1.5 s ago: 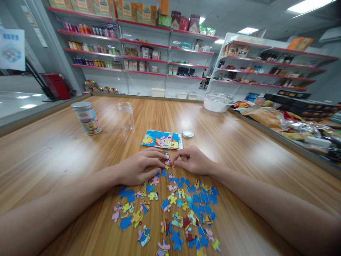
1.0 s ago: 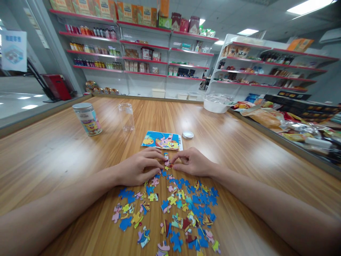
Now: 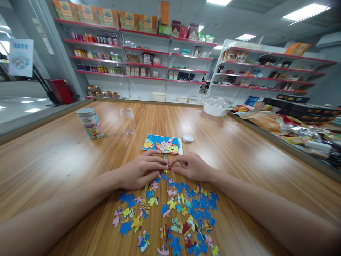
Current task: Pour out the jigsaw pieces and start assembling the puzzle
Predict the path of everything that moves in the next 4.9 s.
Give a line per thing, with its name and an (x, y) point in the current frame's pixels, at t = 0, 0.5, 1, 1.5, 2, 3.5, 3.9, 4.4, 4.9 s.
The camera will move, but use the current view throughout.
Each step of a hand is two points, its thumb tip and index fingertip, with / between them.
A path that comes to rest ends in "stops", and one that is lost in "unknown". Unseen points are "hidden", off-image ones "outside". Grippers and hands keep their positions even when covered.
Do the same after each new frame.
blue and yellow puzzle piece: hidden hidden hidden hidden hidden (170, 176) (167, 180) (168, 175) (173, 168)
left hand: (159, 173)/(170, 171) (158, 172)/(170, 172) (173, 172)/(165, 173) (157, 164)/(166, 165) (160, 174)/(168, 169) (158, 168)/(164, 169) (154, 169)/(164, 169) (156, 169)/(163, 169) (157, 170)/(162, 170)
right hand: (172, 169)/(170, 167) (177, 159)/(182, 168) (166, 167)/(176, 180) (169, 170)/(164, 172) (163, 190)/(160, 186) (167, 182)/(161, 175) (177, 186)/(177, 189) (167, 180)/(166, 173) (175, 168)/(171, 164)

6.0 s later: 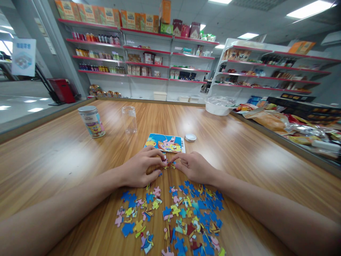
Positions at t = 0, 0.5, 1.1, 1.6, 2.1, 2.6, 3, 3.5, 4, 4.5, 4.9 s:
left hand: (161, 171)/(167, 170) (160, 170)/(167, 170) (161, 172)/(167, 171) (161, 172)/(167, 170) (161, 173)/(167, 171) (160, 175)/(167, 173) (153, 152)/(157, 151) (154, 154)/(158, 150) (158, 157)/(161, 158) (179, 173)/(168, 172) (164, 171)/(168, 177)
right hand: (176, 165)/(170, 163) (176, 165)/(170, 163) (176, 165)/(170, 163) (179, 160)/(175, 162) (178, 164)/(172, 166) (179, 169)/(176, 171) (182, 153)/(179, 155) (185, 152)/(181, 149) (183, 150)/(182, 156) (171, 167)/(179, 175) (171, 171)/(178, 178)

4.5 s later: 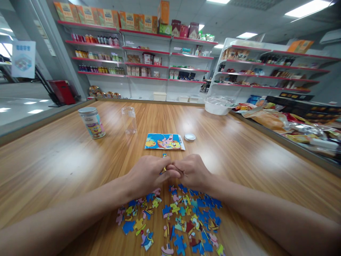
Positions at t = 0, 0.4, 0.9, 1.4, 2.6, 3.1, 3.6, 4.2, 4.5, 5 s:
small pink and blue puzzle piece: (157, 172) (157, 172) (157, 172) (157, 172) (150, 180) (149, 183) stops
left hand: (178, 172)/(167, 172) (164, 171)/(167, 176) (139, 146)/(145, 150) (141, 167)/(137, 171) (144, 171)/(146, 180) (145, 166)/(155, 173) (147, 167)/(150, 175) stops
right hand: (170, 167)/(178, 174) (170, 170)/(178, 177) (184, 155)/(176, 157) (185, 161)/(182, 167) (185, 179)/(180, 188) (177, 169)/(175, 170) (177, 166)/(175, 168) (177, 169)/(177, 168) (180, 181)/(179, 176) (175, 192)/(170, 186)

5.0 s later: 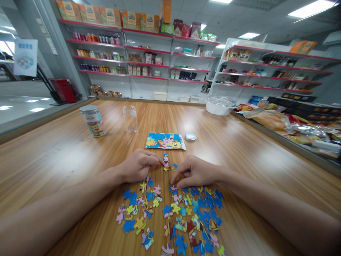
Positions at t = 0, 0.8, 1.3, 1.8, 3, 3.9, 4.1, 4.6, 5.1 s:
blue and pink puzzle piece: (168, 210) (168, 210) (168, 210) (168, 210) (168, 210) (157, 224) stops
yellow puzzle piece: (176, 208) (176, 208) (171, 215) (167, 217) stops
left hand: (148, 165)/(152, 174) (149, 175)/(143, 182) (150, 176)/(142, 181) (146, 174)/(139, 173) (146, 177)/(140, 177) (150, 198)/(143, 198) (149, 196)/(142, 195) (158, 233)/(160, 222) (158, 237)/(160, 224)
right hand: (176, 191)/(171, 185) (181, 193)/(171, 195) (178, 201)/(167, 205) (176, 189)/(174, 191) (192, 192)/(197, 172) (192, 197)/(198, 173) stops

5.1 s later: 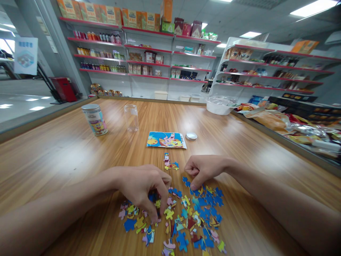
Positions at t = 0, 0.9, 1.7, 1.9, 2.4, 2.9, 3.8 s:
blue and pink puzzle piece: (157, 222) (157, 213) (169, 166) (170, 161) (177, 153) (175, 155) (174, 159)
left hand: (161, 232)/(162, 219) (157, 229)/(158, 212) (173, 161)/(170, 161) (171, 161)/(170, 157) (166, 164)/(170, 167) (166, 168)/(174, 170) (166, 169)/(174, 170)
right hand: (193, 194)/(199, 171) (192, 194)/(199, 172) (167, 169)/(172, 170) (170, 161)/(171, 163) (178, 152)/(179, 155) (177, 153)/(175, 154) (179, 158)/(174, 159)

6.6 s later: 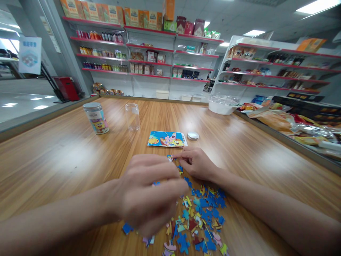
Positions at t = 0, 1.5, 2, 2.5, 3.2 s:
left hand: (176, 189)/(176, 205) (161, 163)/(172, 170) (161, 161)/(172, 165) (156, 153)/(161, 160) (162, 182)/(164, 185)
right hand: (181, 160)/(172, 158) (184, 166)/(175, 171) (184, 164)/(178, 167) (187, 158)/(196, 155) (189, 160)/(198, 158)

